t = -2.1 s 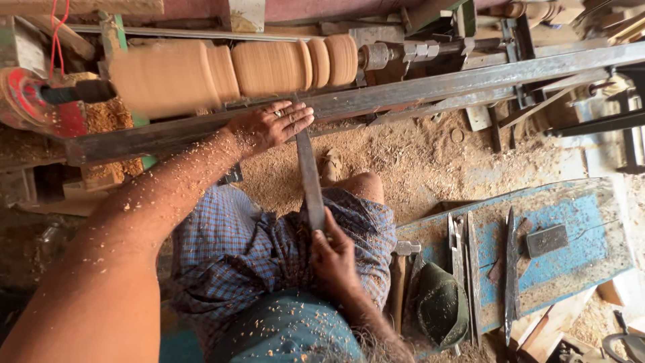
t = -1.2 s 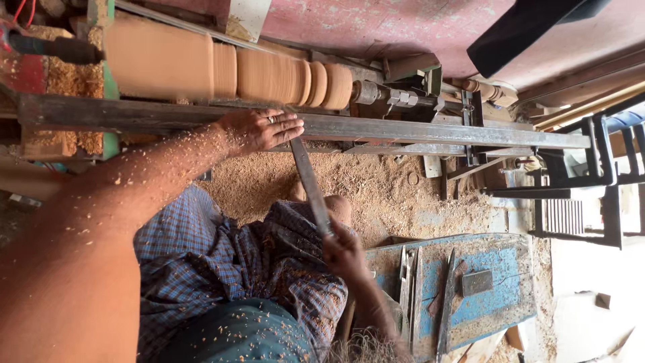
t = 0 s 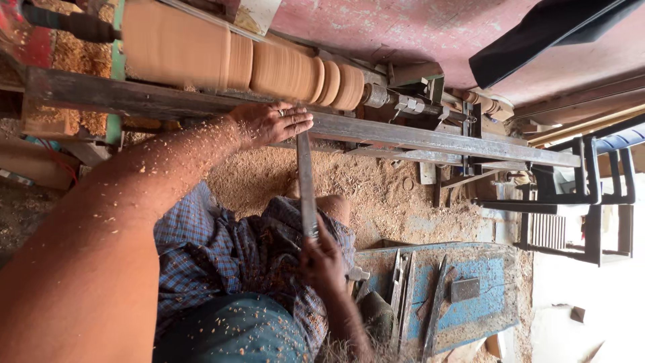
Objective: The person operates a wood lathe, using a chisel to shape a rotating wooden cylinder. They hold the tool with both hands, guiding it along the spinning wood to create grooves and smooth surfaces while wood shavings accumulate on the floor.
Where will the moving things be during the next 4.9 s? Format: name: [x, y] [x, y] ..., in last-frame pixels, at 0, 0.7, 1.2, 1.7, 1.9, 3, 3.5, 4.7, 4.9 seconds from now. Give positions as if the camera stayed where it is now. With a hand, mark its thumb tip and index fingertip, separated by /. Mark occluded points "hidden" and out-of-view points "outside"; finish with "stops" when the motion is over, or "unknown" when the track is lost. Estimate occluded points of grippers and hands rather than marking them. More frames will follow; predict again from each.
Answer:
long flat steel chisel: [306, 186] [305, 182] [329, 181] [288, 178] [285, 176] [308, 176] [278, 175] [320, 179] [333, 169]
left hand: [288, 123]/[312, 123] [289, 119]/[316, 117] [287, 118]/[314, 119] [279, 112]/[311, 114] [278, 111]/[311, 114] [273, 117]/[302, 112] [270, 117]/[306, 113] [281, 118]/[310, 121] [280, 121]/[307, 119]
right hand: [309, 240]/[315, 216] [296, 238]/[311, 209] [340, 235]/[343, 203] [267, 233]/[290, 208] [264, 232]/[287, 207] [311, 237]/[321, 207] [254, 233]/[277, 209] [328, 239]/[332, 207] [355, 224]/[351, 197]

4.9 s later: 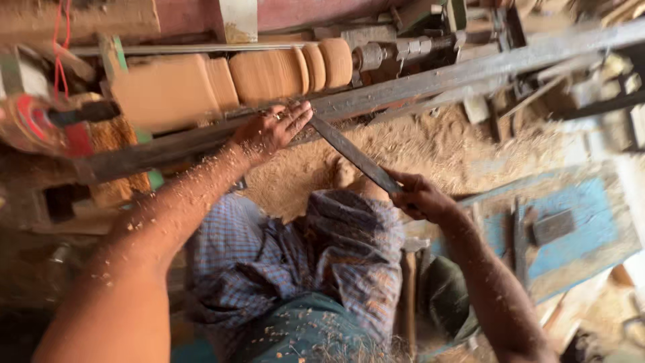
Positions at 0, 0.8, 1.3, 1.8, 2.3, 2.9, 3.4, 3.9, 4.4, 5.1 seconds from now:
long flat steel chisel: [353, 154] [326, 177] [359, 152] [319, 175] [363, 146] [324, 175] [346, 164] [321, 175] [351, 154] [288, 205]
left hand: [285, 127]/[310, 115] [290, 122]/[313, 108] [291, 116]/[313, 111] [292, 117]/[316, 103] [299, 119]/[319, 101] [284, 120]/[312, 104] [291, 125]/[311, 110] [288, 125]/[308, 106] [293, 126]/[307, 107] [298, 130]/[317, 118]
right hand: [394, 202]/[382, 175] [332, 234]/[341, 199] [396, 197]/[385, 167] [321, 236]/[332, 201] [406, 191]/[393, 162] [326, 236]/[336, 203] [379, 216]/[374, 187] [330, 235]/[337, 202] [393, 199]/[384, 172] [311, 263]/[304, 232]

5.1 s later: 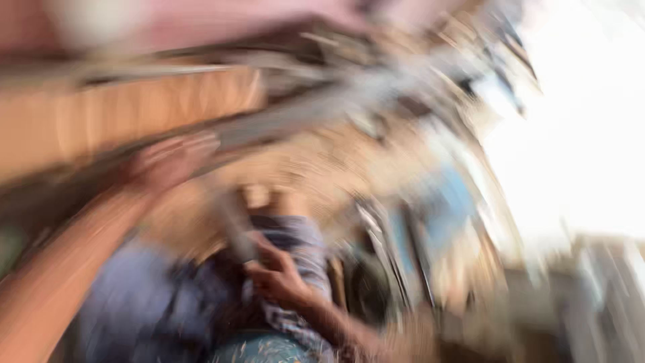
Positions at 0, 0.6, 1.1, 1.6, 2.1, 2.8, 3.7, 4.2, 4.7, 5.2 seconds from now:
long flat steel chisel: [228, 210] [242, 177] [277, 183] [266, 183] [260, 186] [255, 185] [284, 177] [271, 204] [275, 182] [305, 162]
left hand: [240, 133]/[262, 122] [324, 160]/[349, 155] [221, 129]/[238, 117] [221, 129]/[245, 117] [224, 134]/[249, 123] [214, 126]/[246, 112] [223, 136]/[252, 125] [235, 151]/[261, 136] [149, 249]/[140, 232] outside
right hand: [250, 270]/[244, 238] [248, 244]/[255, 213] [312, 233]/[307, 206] [281, 240]/[283, 210] [271, 245]/[278, 215] [269, 246]/[272, 215] [315, 221]/[305, 199] [275, 257]/[279, 228] [295, 238]/[294, 218] [296, 235]/[289, 220]

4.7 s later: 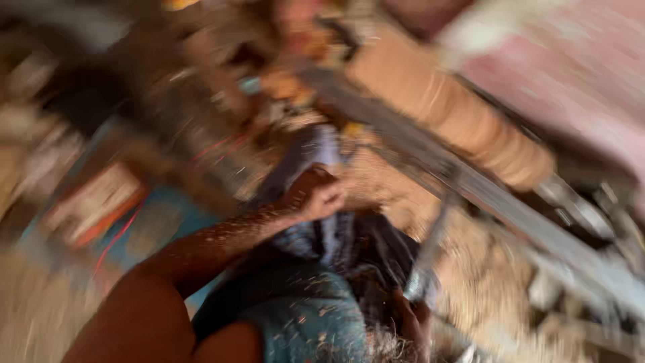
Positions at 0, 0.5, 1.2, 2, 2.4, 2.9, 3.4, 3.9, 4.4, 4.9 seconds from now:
long flat steel chisel: [430, 247] [467, 264] [466, 306] [466, 362] [485, 346] [475, 349] [513, 328] [496, 313] [491, 313] [513, 324]
worn blue wooden bench: [151, 227] [151, 227] [200, 286] outside [193, 321] outside stops
left hand: [342, 192]/[352, 180] [206, 264]/[195, 255] [151, 200]/[146, 218] [142, 273]/[139, 291] [180, 182]/[173, 185] [354, 244]/[359, 235] [483, 268]/[537, 275] [514, 247]/[553, 274] [519, 251]/[556, 273] [518, 245]/[553, 271]
right hand: [393, 295]/[408, 283] [390, 292]/[397, 277] [404, 308]/[411, 297] [422, 300]/[425, 289] [442, 330]/[448, 323] outside outside [449, 357]/[478, 346] [445, 357]/[471, 344] outside/[501, 359]

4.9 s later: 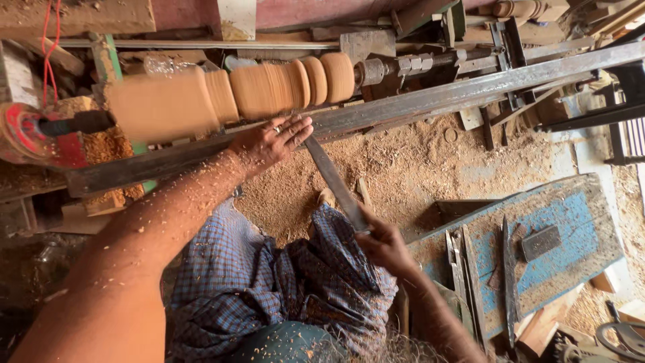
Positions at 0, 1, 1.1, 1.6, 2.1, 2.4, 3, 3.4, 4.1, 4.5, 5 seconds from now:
long flat steel chisel: [333, 182] [308, 192] [315, 190] [338, 177] [305, 188] [294, 191] [341, 172] [326, 181] [333, 175] [334, 168] [308, 183]
left hand: [281, 137]/[308, 127] [280, 135]/[308, 124] [283, 136]/[309, 124] [282, 136]/[305, 123] [280, 135]/[305, 119] [279, 133]/[306, 119] [285, 137]/[307, 127] [285, 136]/[302, 126] [279, 130]/[305, 121] [284, 132]/[303, 121] [283, 127]/[300, 117]
right hand: [358, 235]/[356, 205] [306, 252]/[320, 221] [325, 253]/[332, 220] [370, 232]/[368, 202] [303, 251]/[316, 220] [281, 253]/[300, 222] [379, 219]/[369, 191] [351, 238]/[348, 209] [363, 229]/[360, 198] [379, 215]/[369, 187] [319, 242]/[326, 214]

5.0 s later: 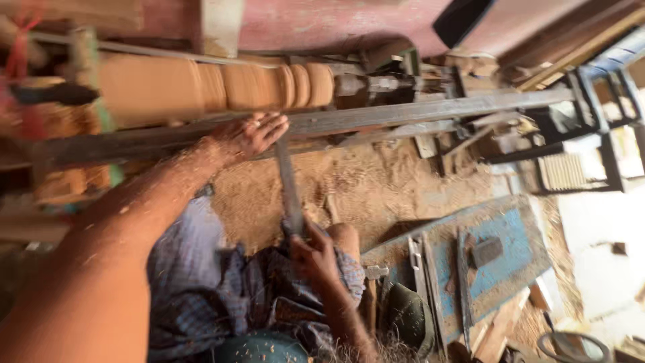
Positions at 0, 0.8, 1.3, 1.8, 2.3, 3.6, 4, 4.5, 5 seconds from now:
long flat steel chisel: [288, 187] [307, 179] [314, 173] [315, 177] [332, 184] [347, 175] [323, 187] [341, 181] [334, 181]
left hand: [267, 133]/[285, 124] [263, 134]/[287, 122] [263, 129]/[287, 120] [263, 131]/[283, 122] [297, 136]/[318, 131] [304, 134]/[324, 125] [301, 138]/[323, 133] [302, 141]/[321, 133] [301, 155]/[317, 129]
right hand: [295, 243]/[303, 217] [330, 232]/[332, 209] [344, 225]/[338, 198] [347, 227]/[346, 203] [345, 236]/[350, 211] [370, 220]/[366, 199] [322, 238]/[330, 219] [364, 228]/[362, 208] [358, 229]/[357, 208]

